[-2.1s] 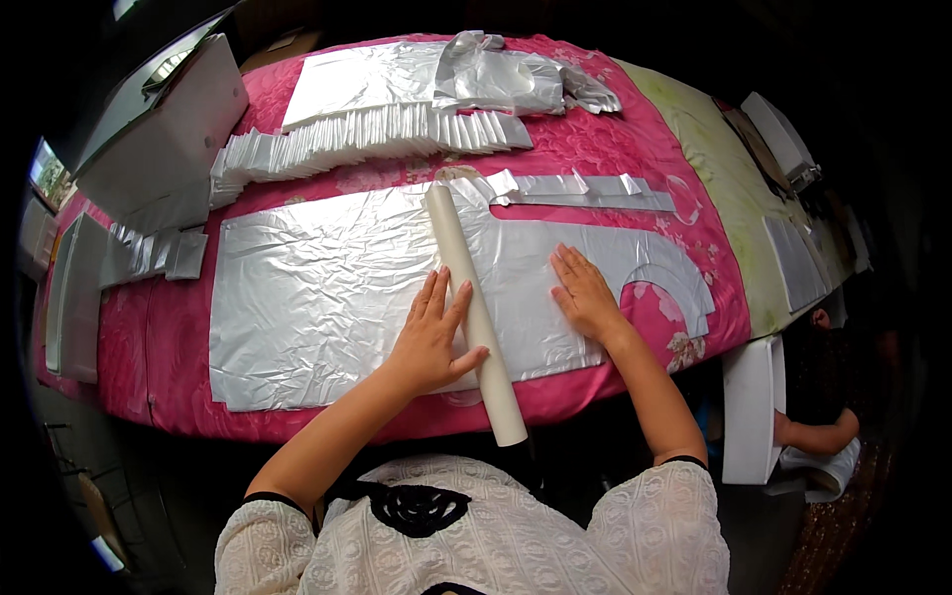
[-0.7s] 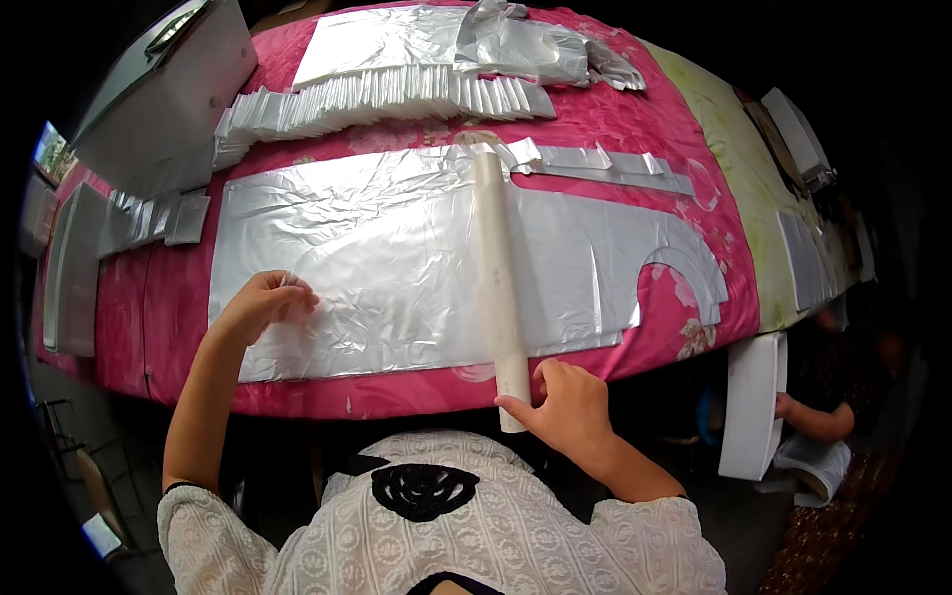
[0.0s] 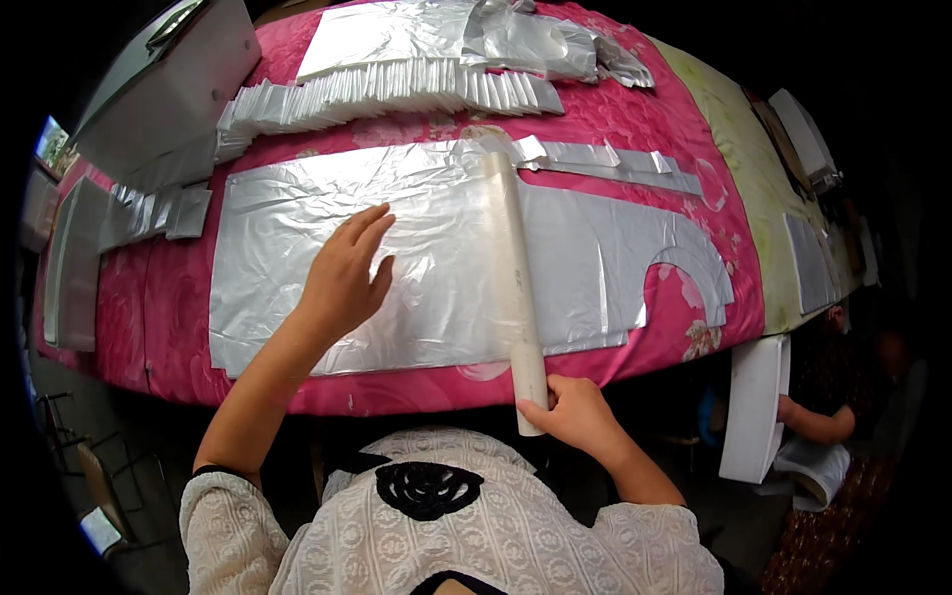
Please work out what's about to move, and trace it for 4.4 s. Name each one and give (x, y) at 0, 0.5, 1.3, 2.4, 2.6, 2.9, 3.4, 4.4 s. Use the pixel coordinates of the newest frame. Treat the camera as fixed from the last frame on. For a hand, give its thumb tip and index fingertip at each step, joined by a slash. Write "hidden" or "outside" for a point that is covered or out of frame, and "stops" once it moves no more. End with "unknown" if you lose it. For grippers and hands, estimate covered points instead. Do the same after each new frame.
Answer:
white plastic tube: (518, 290) (512, 289) (510, 281) (510, 281) (516, 284) (478, 293) (302, 298) (329, 249)
thin translucent plastic apron: (394, 268) (394, 268) (398, 262) (370, 262) (381, 261) (369, 261) (312, 269) (356, 195)
left hand: (382, 260)/(390, 218) (490, 293)/(482, 241) (491, 295)/(486, 243) (502, 291)/(495, 242) (500, 293)/(488, 241) (418, 287)/(407, 224) (258, 395)/(253, 366) (349, 422)/(361, 386)
right hand: (520, 405)/(544, 402) (508, 324)/(532, 330) (728, 135)/(711, 120) (422, 323)/(405, 258) (520, 323)/(515, 269) (443, 345)/(427, 294) (310, 323)/(290, 290) (285, 237)/(310, 204)

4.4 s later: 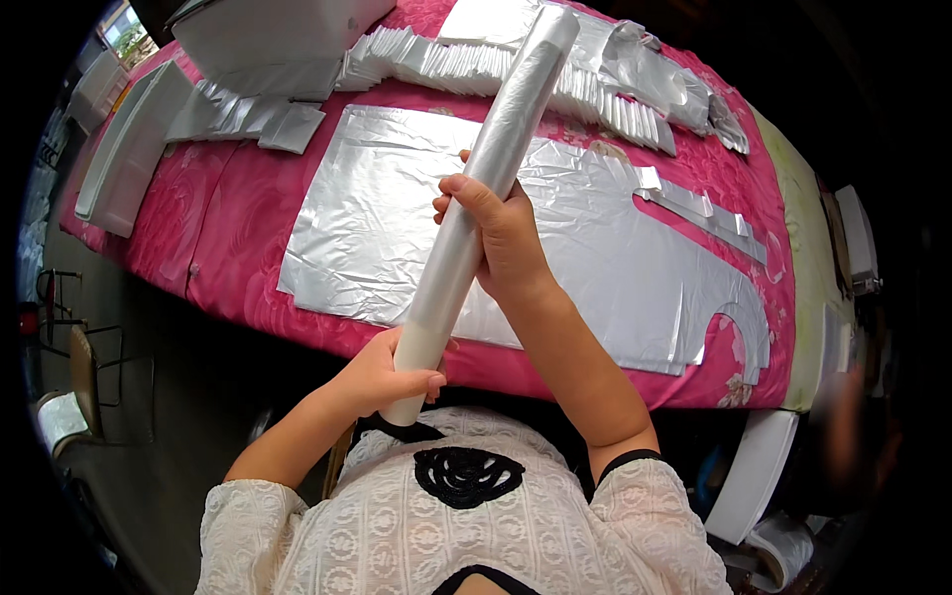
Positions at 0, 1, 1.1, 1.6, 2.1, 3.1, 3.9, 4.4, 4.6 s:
white plastic tube: (476, 208) (537, 258) (533, 263) (523, 268) (469, 339) (514, 343) (524, 271) (655, 242) (569, 307)
thin translucent plastic apron: (492, 167) (551, 222) (549, 226) (545, 226) (506, 292) (543, 266) (544, 251) (541, 259) (541, 259)
left hand: (444, 383)/(451, 350) (498, 316)/(503, 324) (497, 319)/(499, 332) (498, 319)/(498, 327) (432, 390)/(437, 397) (404, 369)/(426, 324) (513, 408)/(535, 340) (512, 405)/(539, 346) (511, 395)/(539, 354)
right hand: (454, 180)/(463, 159) (541, 226)/(540, 220) (539, 230)/(539, 225) (525, 237)/(529, 231) (604, 199)/(598, 205) (619, 195)/(618, 201) (571, 231)/(575, 202) (658, 283)/(666, 248) (602, 325)/(594, 286)

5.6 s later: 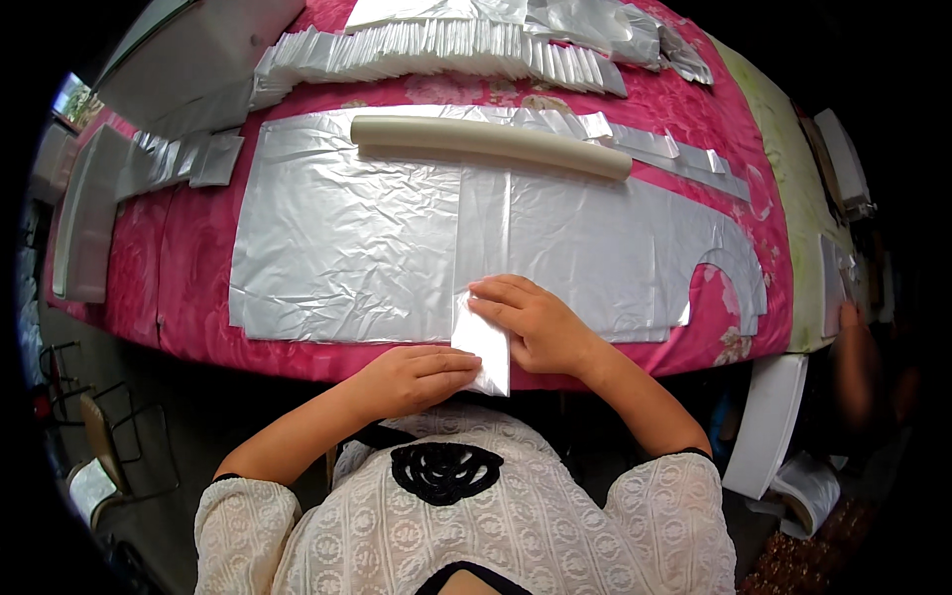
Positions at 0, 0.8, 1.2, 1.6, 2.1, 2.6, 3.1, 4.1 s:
thin translucent plastic apron: (483, 283) (485, 238) (485, 238) (487, 236) (483, 300) (476, 250) (489, 256) (370, 333)
left hand: (447, 391)/(469, 375) (463, 271)/(454, 223) (483, 307)/(475, 248) (467, 280)/(475, 236) (455, 329)/(475, 297) (457, 260)/(427, 215) (514, 295)/(476, 215) (374, 390)/(379, 383)
right hand: (506, 328)/(476, 301) (501, 254)/(506, 268) (501, 264)/(513, 228) (515, 251)/(493, 222) (509, 307)/(491, 296) (498, 253)/(510, 272) (495, 254)/(508, 268) (364, 388)/(353, 341)

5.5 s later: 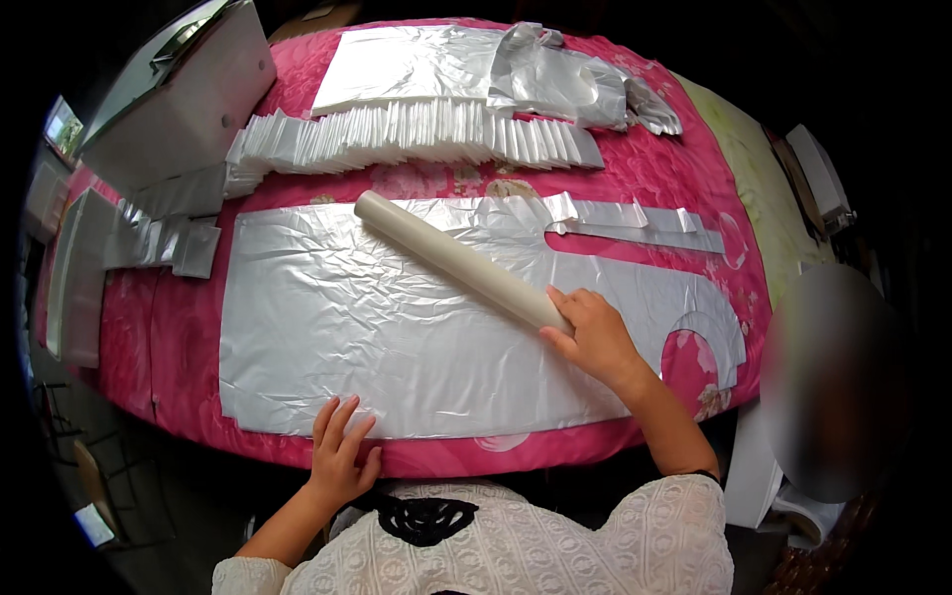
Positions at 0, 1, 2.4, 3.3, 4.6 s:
white plastic tube: (479, 271) (515, 350) (535, 358) (533, 359) (541, 344)
thin translucent plastic apron: (449, 312) (535, 313) (412, 321) (405, 320) (390, 295)
left hand: (375, 450)/(373, 421) (536, 409)/(537, 351) (252, 320)/(256, 308) (510, 365)/(509, 314) (520, 359)/(516, 312)
right hand: (543, 336)/(551, 294) (707, 312)/(713, 311) (539, 475)/(553, 468) (528, 326)/(547, 341) (266, 383)/(263, 327)

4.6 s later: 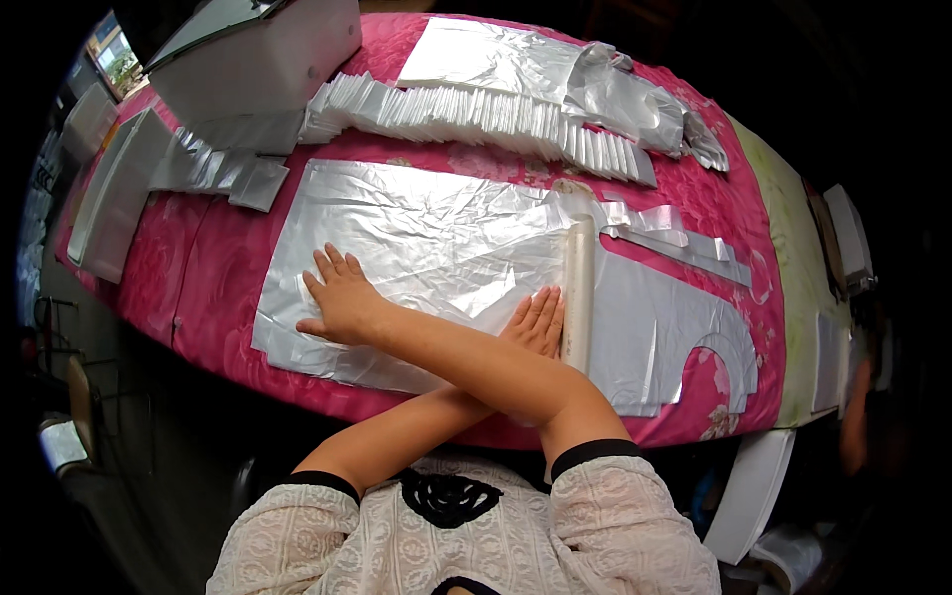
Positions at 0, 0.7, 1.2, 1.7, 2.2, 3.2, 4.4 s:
white plastic tube: (577, 335) (553, 342) (378, 310) (323, 310) (426, 263) (427, 270) (423, 385)
thin translucent plastic apron: (439, 268) (437, 281) (377, 275) (330, 270) (437, 211) (433, 246) (467, 337)
left hand: (555, 346)/(559, 301) (493, 332)/(497, 271) (291, 401)/(292, 373) (332, 426)/(315, 388) (413, 428)/(415, 396) (404, 440)/(438, 413) (401, 441)/(398, 427)
right hand: (305, 324)/(312, 271) (535, 382)/(527, 333) (360, 335)/(350, 299) (301, 288)/(334, 236) (382, 249)/(402, 213) (425, 380)/(407, 361) (384, 435)/(390, 403)

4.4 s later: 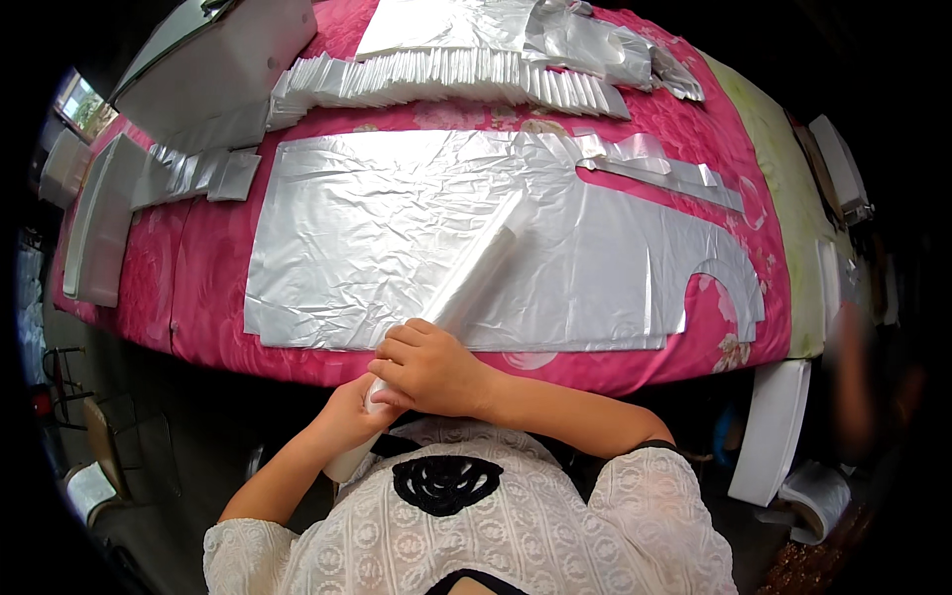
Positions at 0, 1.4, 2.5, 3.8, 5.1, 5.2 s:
white plastic tube: (419, 345) (397, 395) (485, 250) (492, 168) stops
thin translucent plastic apron: (457, 289) (566, 239) (492, 227) (474, 277) (482, 253) (483, 249)
left hand: (403, 404)/(398, 391) (355, 454)/(369, 437) (483, 396)/(490, 323) (467, 397)/(491, 368) (468, 296)/(458, 244) (488, 316)/(478, 259)
right hand: (382, 397)/(383, 363) (634, 171)/(633, 179) (520, 181)/(522, 161) (503, 210)/(485, 182) (495, 264)/(502, 279) (494, 264)/(504, 278)

